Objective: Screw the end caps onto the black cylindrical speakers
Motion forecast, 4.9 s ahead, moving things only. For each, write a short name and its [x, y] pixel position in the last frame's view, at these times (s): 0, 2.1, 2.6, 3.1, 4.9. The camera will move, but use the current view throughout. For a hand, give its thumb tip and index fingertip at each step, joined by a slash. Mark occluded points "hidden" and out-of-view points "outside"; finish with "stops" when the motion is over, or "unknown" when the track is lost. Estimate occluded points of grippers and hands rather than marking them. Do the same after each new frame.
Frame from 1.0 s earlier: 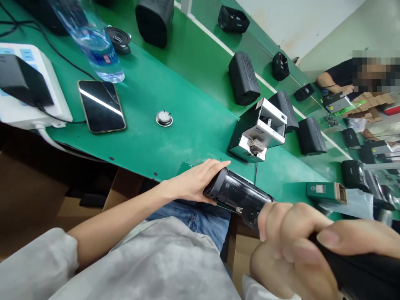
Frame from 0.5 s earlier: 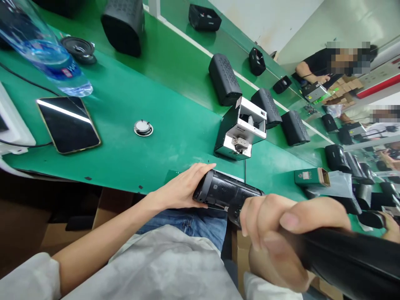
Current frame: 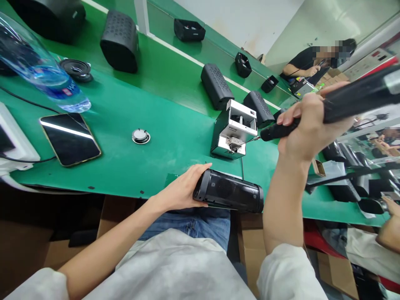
black electric screwdriver: [334, 107] hidden hidden [364, 143] [360, 242]
black cylindrical speaker: [229, 192] [227, 193] [227, 193] [227, 192] [221, 193]

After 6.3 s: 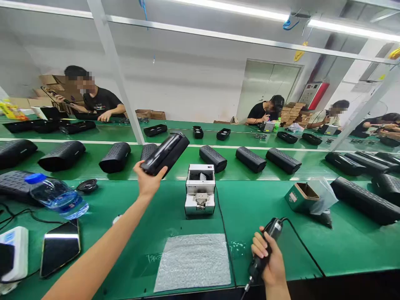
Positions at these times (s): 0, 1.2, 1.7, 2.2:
black electric screwdriver: hidden [266, 238] [261, 250] [267, 252]
black cylindrical speaker: [166, 155] [198, 155] stops
black cylindrical speaker: [212, 157] [222, 155] [226, 153] [197, 239]
left hand: [165, 168]/[144, 162] [230, 147]/[227, 152] [230, 162]/[219, 154] [188, 259]/[202, 223]

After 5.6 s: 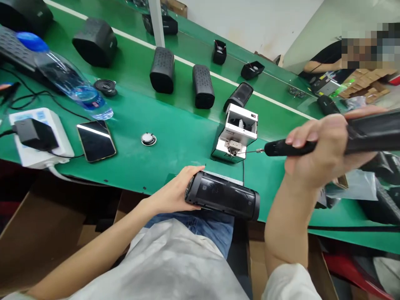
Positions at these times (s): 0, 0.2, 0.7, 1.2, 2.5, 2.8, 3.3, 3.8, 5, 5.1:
black electric screwdriver: [338, 138] [311, 110] [275, 120] [228, 133] [321, 105] [309, 97] [299, 130] [289, 151] [349, 113] [354, 110]
right hand: [326, 119]/[349, 113] [290, 98]/[301, 101] unknown

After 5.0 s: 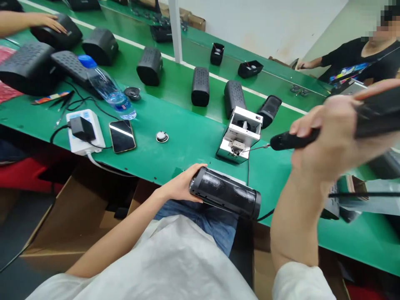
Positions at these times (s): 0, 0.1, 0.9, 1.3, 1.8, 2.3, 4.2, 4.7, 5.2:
black electric screwdriver: [327, 111] [331, 108] [325, 137] [316, 150] [294, 163] [295, 160] [311, 183] [315, 182] [312, 135]

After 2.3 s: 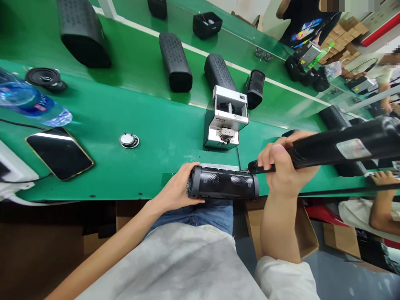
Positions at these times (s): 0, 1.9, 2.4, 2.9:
black electric screwdriver: [309, 152] [312, 165] [315, 163] [332, 124]
right hand: [274, 147]/[292, 144] [301, 158]/[324, 151] [297, 154]/[317, 152] [351, 89]/[374, 95]

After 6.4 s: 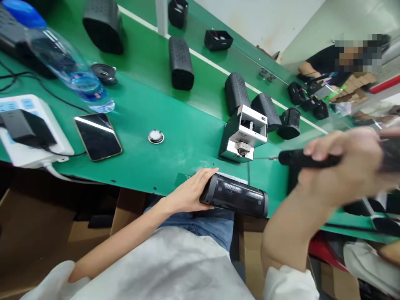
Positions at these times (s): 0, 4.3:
black electric screwdriver: [347, 158] [347, 220]
right hand: [356, 137]/[391, 145] [393, 209]/[373, 221]

